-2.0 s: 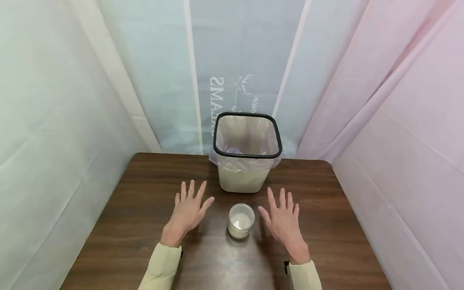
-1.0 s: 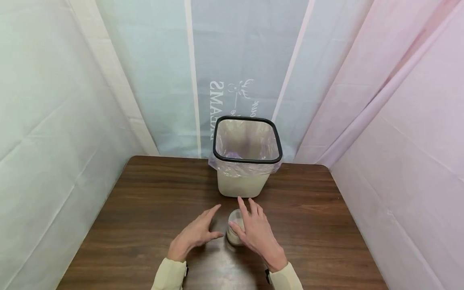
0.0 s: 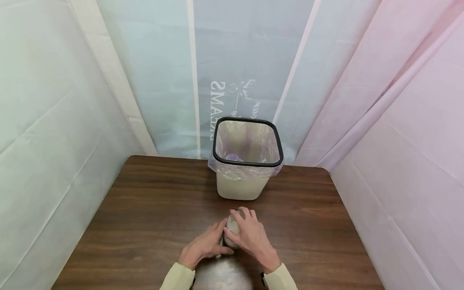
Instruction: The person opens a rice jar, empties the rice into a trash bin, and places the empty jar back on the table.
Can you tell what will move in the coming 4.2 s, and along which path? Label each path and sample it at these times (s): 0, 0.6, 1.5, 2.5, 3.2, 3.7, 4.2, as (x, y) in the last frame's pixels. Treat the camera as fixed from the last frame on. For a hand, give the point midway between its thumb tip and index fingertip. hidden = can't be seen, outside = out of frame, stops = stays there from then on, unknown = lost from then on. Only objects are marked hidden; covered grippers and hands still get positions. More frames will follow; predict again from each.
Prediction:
clear round jar lid: (239, 223) (242, 218) (246, 214) (242, 215) (239, 220) stops
left hand: (234, 237) (238, 231) (245, 230) (240, 229) (236, 235) stops
right hand: (231, 222) (236, 214) (241, 210) (237, 211) (234, 216) (236, 216) (237, 219)

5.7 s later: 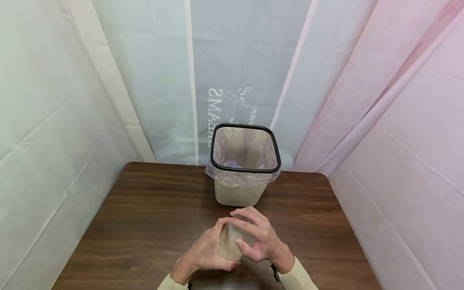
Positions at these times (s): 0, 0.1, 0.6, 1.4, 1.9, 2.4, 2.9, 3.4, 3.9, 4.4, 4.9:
right hand: (236, 233) (235, 232) (230, 228) (232, 222) (231, 229) (232, 228) (231, 224) (235, 221) (234, 221) (233, 226) (233, 229)

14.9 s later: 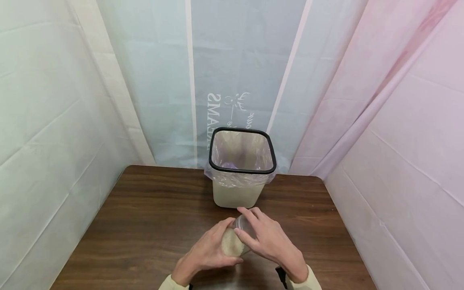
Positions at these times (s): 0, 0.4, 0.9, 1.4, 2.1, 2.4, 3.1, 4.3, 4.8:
clear plastic rice jar: (236, 238) (237, 234) (237, 235) (237, 235) (238, 235) (238, 236) (237, 232) (224, 211) (212, 196)
clear round jar lid: (247, 226) (247, 224) (248, 223) (249, 224) (249, 224) (249, 225) (251, 221) (263, 218) (261, 229)
left hand: (243, 242) (241, 238) (243, 239) (244, 240) (246, 240) (245, 240) (243, 237) (226, 215) (215, 201)
right hand: (240, 222) (240, 222) (242, 216) (242, 222) (240, 221) (240, 224) (245, 220) (260, 215) (257, 227)

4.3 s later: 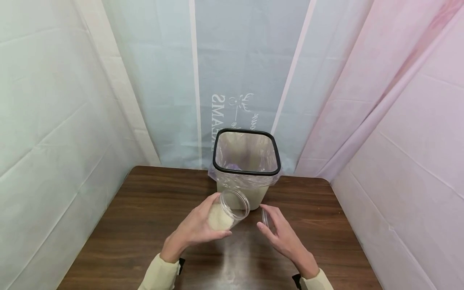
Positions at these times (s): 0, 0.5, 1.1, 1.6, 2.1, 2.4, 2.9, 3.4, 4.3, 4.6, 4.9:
clear plastic rice jar: (227, 212) (215, 197) (212, 187) (208, 177) (207, 169) (207, 165) (208, 156) (213, 150) (217, 148) stops
clear round jar lid: (266, 220) (264, 231) (261, 248) (263, 251) hidden hidden hidden hidden hidden hidden hidden
left hand: (229, 216) (218, 202) (214, 192) (210, 181) (207, 172) (209, 168) (209, 159) (212, 152) (215, 148) stops
right hand: (263, 217) (261, 229) (255, 247) (257, 251) (257, 252) (256, 253) (257, 252) (260, 249) stops

